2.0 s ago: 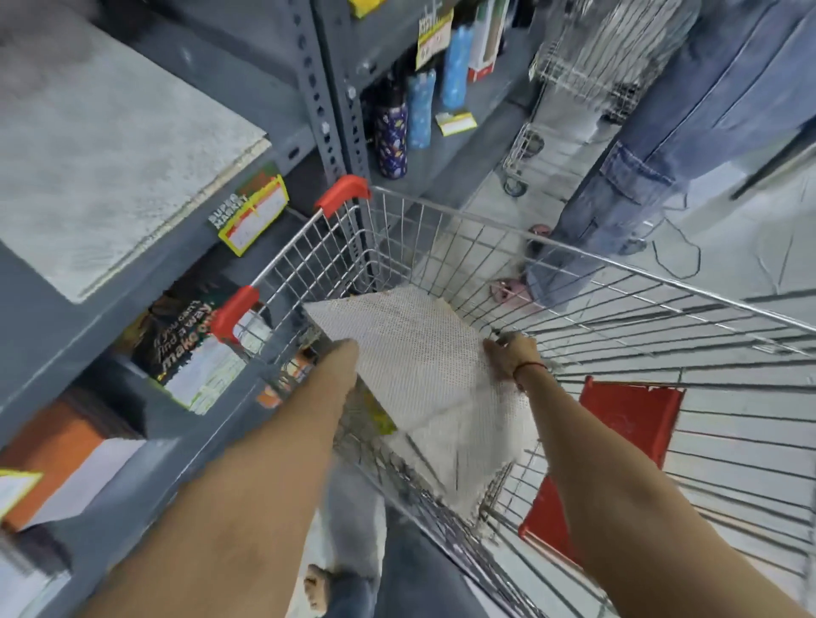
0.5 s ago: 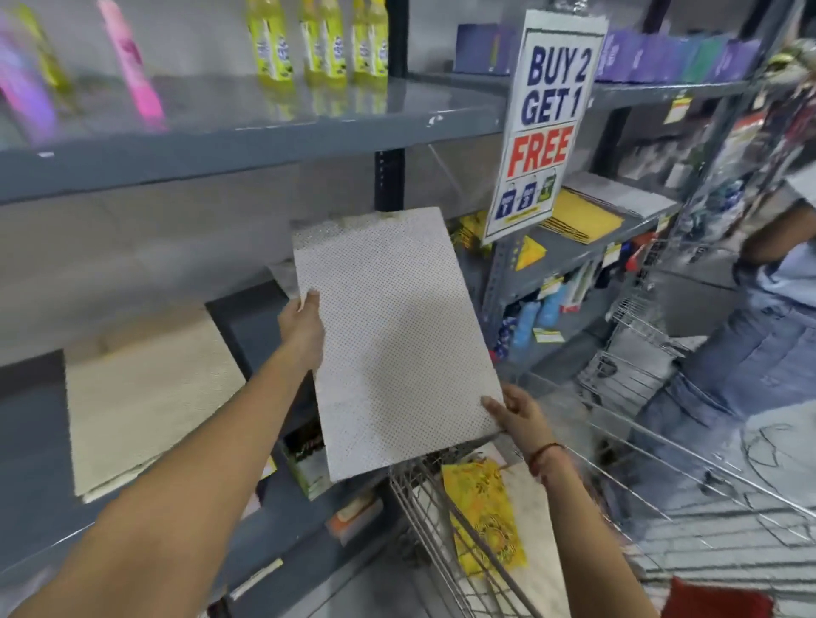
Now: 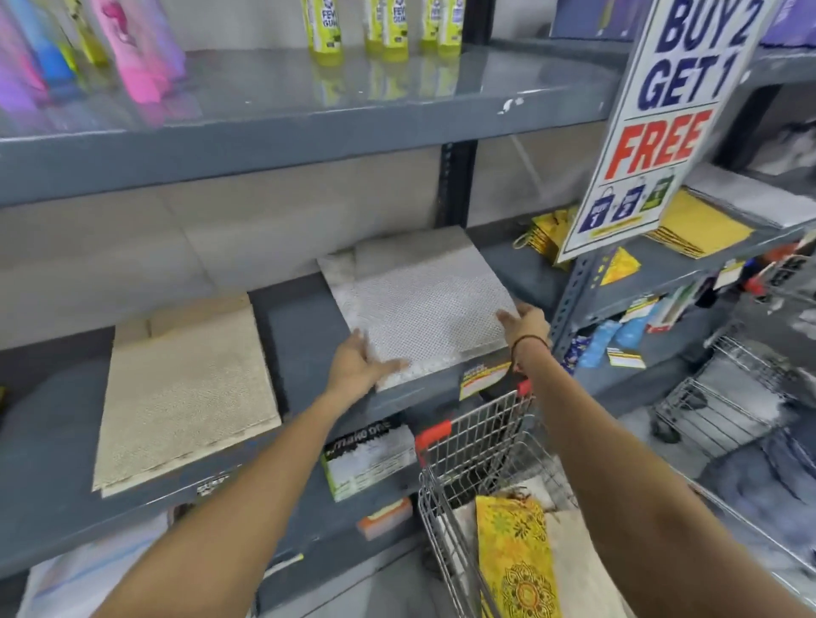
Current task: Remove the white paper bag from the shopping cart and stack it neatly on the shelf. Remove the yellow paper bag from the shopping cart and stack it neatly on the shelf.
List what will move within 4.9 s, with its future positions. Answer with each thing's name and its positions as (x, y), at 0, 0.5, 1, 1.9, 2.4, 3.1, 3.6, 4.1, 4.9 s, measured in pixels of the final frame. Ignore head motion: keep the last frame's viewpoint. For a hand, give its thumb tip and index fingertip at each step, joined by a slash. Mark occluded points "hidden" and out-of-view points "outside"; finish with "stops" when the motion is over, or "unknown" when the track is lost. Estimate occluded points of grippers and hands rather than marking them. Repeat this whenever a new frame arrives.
white dotted paper bag: (423, 303) (417, 306) (406, 303) stops
yellow floral paper bag: (516, 563) (516, 563) (516, 563) (516, 563) (516, 563) (516, 563) (527, 558) (555, 469) (59, 391)
left hand: (411, 362)/(374, 342) (402, 392)/(397, 386) (398, 376)/(377, 369) (396, 378)/(378, 365) (397, 381)/(383, 377) (538, 466)/(517, 447) (506, 522)/(493, 542) (518, 455)/(511, 460) (30, 415)/(36, 407)
right hand: (500, 309)/(513, 308) (491, 327)/(502, 322) (487, 318)/(494, 309) (494, 354)/(493, 311) (496, 349)/(496, 312) (558, 464)/(560, 459) (546, 584)/(559, 587) (565, 514)/(568, 510) (130, 421)/(137, 392)

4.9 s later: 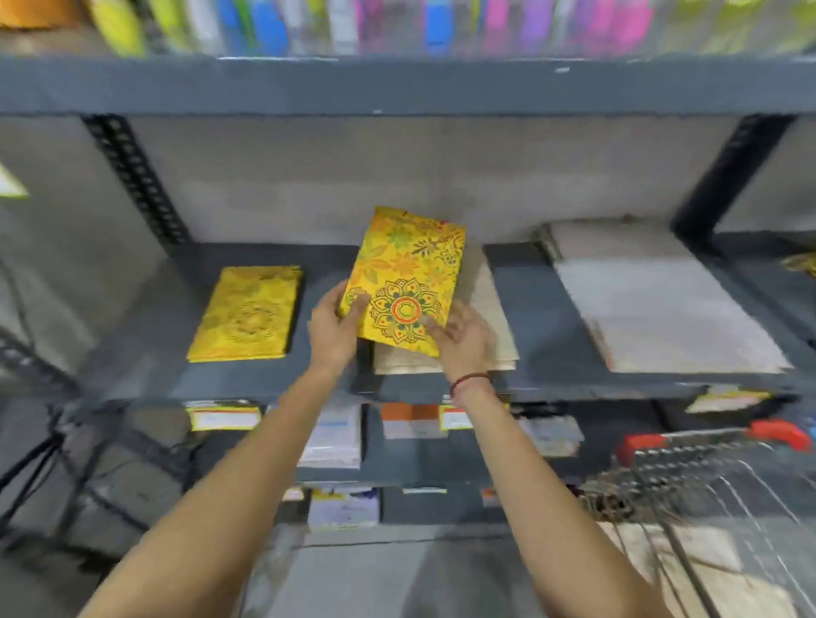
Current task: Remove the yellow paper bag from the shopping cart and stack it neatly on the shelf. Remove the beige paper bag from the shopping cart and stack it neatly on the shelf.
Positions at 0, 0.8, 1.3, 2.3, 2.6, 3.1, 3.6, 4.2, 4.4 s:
yellow floral paper bag: (404, 280) (237, 306) (240, 307) hidden hidden hidden hidden hidden hidden
beige printed paper bag: (689, 573) (689, 573) (689, 573) (689, 573) (689, 573) outside outside outside (717, 357)
left hand: (367, 293)/(359, 290) (211, 349)/(200, 333) (205, 365)/(196, 352) (695, 450)/(696, 439) (758, 598)/(727, 568) unknown
right hand: (425, 322)/(433, 300) (252, 353)/(278, 319) (260, 359)/(281, 330) (771, 496)/(772, 492) outside outside outside outside (797, 396)/(800, 400)

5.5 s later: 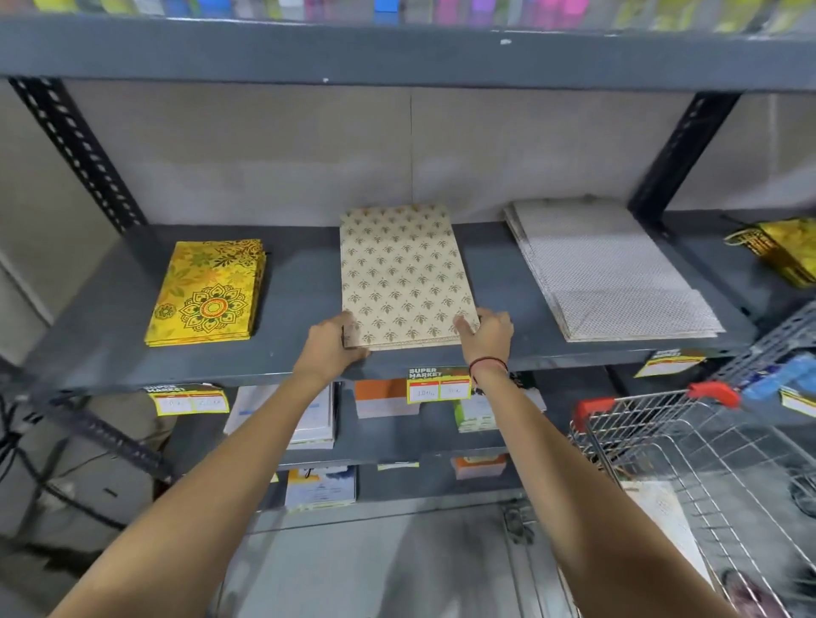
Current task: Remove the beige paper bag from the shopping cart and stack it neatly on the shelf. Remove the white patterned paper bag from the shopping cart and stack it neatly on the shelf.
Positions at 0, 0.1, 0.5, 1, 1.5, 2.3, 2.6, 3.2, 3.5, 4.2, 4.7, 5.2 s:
white paper bag with gold lattice pattern: (663, 522) (663, 522) (663, 522) (663, 522) (663, 522) (649, 583) (678, 579) outside outside (673, 332) (620, 273) (625, 259)
left hand: (370, 352)/(353, 325) (368, 349)/(350, 323) (368, 351)/(347, 319) (411, 338)/(383, 299) (701, 463)/(686, 435) (585, 589)/(582, 560) unknown
right hand: (456, 317)/(473, 316) (454, 320)/(466, 318) (453, 346)/(470, 332) (493, 331)/(513, 316) (733, 472)/(734, 478) (702, 613)/outside outside outside outside (749, 388)/(744, 394) (688, 336)/(694, 326) (698, 289)/(706, 283)

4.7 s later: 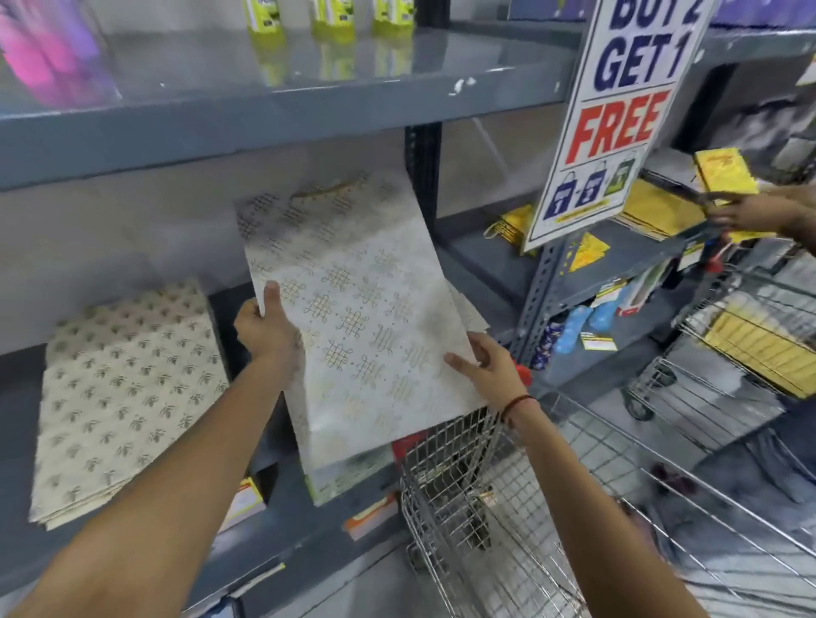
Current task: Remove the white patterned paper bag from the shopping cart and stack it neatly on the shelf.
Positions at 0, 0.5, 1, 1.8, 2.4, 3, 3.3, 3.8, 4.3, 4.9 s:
white paper bag with gold lattice pattern: (361, 316) (382, 295) (380, 299) (383, 293) (408, 282) stops
left hand: (272, 282)/(269, 317) (362, 332)/(334, 325) (371, 377)/(355, 371) (365, 394)/(335, 354) (93, 479)/(47, 472) (75, 521)/(58, 502) (76, 519)/(54, 490) (73, 516)/(55, 493) outside outside
right hand: (444, 355)/(451, 339) (454, 298)/(464, 288) (453, 343)/(468, 305) (465, 348)/(464, 301) (228, 456)/(247, 384) (211, 456)/(218, 414) (212, 456)/(225, 419) (212, 457)/(236, 425) (122, 448)/(159, 384) outside

